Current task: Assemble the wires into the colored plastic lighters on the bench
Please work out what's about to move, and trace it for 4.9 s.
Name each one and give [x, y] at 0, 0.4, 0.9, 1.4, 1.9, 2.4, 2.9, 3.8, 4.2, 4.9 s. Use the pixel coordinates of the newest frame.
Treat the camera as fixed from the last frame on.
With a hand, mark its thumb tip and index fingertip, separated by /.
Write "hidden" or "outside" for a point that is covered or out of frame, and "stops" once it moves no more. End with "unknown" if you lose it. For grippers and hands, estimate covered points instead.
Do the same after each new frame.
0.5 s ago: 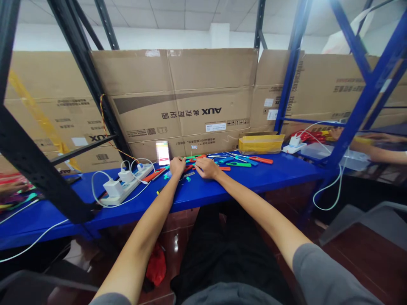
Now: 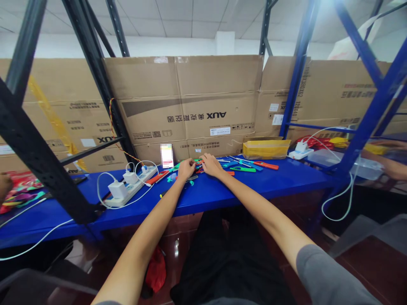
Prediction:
thin white wire with small dark igniter: hidden hidden [191, 155] [197, 159] [206, 156] hidden hidden hidden [206, 158] hidden
left hand: [194, 163]/[196, 164] [190, 157]/[190, 160] [187, 152]/[188, 154] [193, 154]/[193, 155] [202, 156]/[203, 156] [209, 161]/[206, 164] [208, 165]/[204, 168] [204, 160]/[201, 163] [207, 155]/[203, 159] [207, 160]/[204, 163]
right hand: [201, 163]/[198, 160] [198, 157]/[196, 161] [197, 161]/[200, 168] [200, 161]/[201, 167] [209, 164]/[204, 161] [210, 162]/[206, 154] [207, 160]/[200, 153] [208, 161]/[203, 167] [211, 161]/[205, 159] [212, 156]/[204, 155]

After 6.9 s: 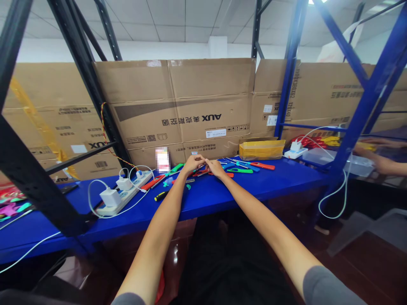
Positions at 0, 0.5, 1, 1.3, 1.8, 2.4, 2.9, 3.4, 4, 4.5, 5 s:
right hand: [204, 157]/[205, 170] [206, 163]/[205, 169] [205, 165]/[202, 167] stops

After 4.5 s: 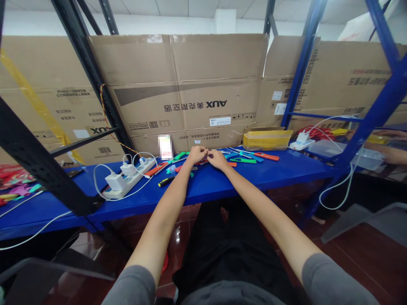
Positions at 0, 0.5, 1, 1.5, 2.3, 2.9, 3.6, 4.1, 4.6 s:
left hand: [207, 151]/[206, 156] [208, 151]/[207, 157] [208, 153]/[209, 156] [208, 154]/[209, 160] [207, 156]/[210, 159] [206, 157]/[206, 154] stops

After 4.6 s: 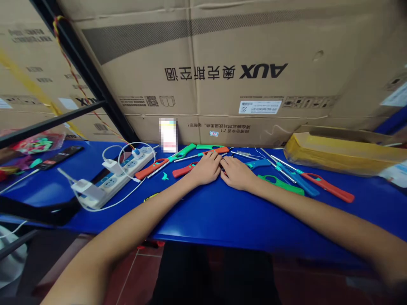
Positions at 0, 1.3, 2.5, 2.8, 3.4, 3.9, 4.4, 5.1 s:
left hand: [219, 165]/[221, 163] [220, 168]/[222, 167] [221, 164]/[223, 163] [219, 161]/[221, 161] [219, 157]/[224, 152] [224, 162]/[221, 171] [225, 160]/[224, 164] [222, 164]/[220, 170]
right hand: [221, 171]/[220, 166] [222, 172]/[222, 170] [223, 172]/[217, 164] [223, 172]/[216, 160] [222, 169]/[222, 144] [223, 179]/[216, 167] [225, 166]/[216, 157] [218, 168]/[211, 165]

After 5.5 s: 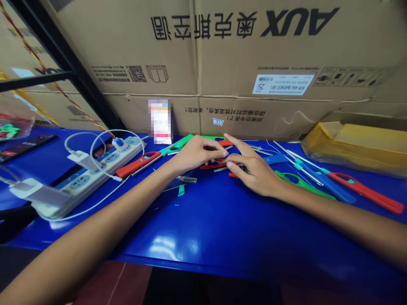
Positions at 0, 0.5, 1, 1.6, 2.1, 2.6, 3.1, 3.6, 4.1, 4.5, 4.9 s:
left hand: [230, 156]/[227, 161] [234, 154]/[230, 162] [236, 159]/[228, 162] [233, 162]/[227, 164] [230, 162]/[227, 165] [229, 162]/[227, 166] [229, 162]/[228, 165] [229, 162]/[228, 167] [218, 162]/[221, 164] [223, 166]/[225, 166] [219, 161]/[225, 163]
right hand: [227, 167]/[219, 166] [223, 179]/[217, 153] [223, 181]/[215, 156] [223, 181]/[213, 163] [223, 181]/[213, 163] [224, 180]/[213, 164] [223, 180]/[214, 164] [223, 179]/[213, 165] [227, 170]/[219, 169] [229, 162]/[224, 161] [229, 162]/[222, 155]

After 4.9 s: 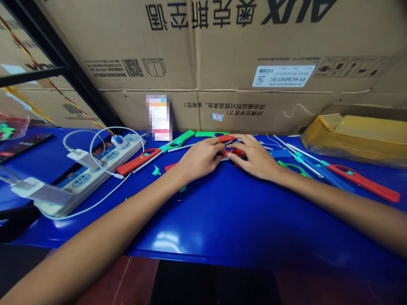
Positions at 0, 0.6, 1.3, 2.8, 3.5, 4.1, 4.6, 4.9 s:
thin white wire with small dark igniter: [226, 153] hidden hidden [219, 146] [220, 146] [222, 148] [219, 144] [219, 142]
left hand: [220, 156]/[225, 158] [224, 159]/[230, 158] [222, 159]/[229, 161] [209, 147]/[220, 146] [213, 152]/[222, 149] [218, 152]/[223, 147] [212, 145]/[217, 141] [204, 141]/[212, 139]
right hand: [229, 156]/[223, 150] [226, 163]/[220, 150] [226, 164]/[222, 152] [226, 162]/[221, 152] [227, 162]/[221, 148] [230, 154]/[224, 152] [234, 146]/[234, 149] [236, 143]/[237, 147]

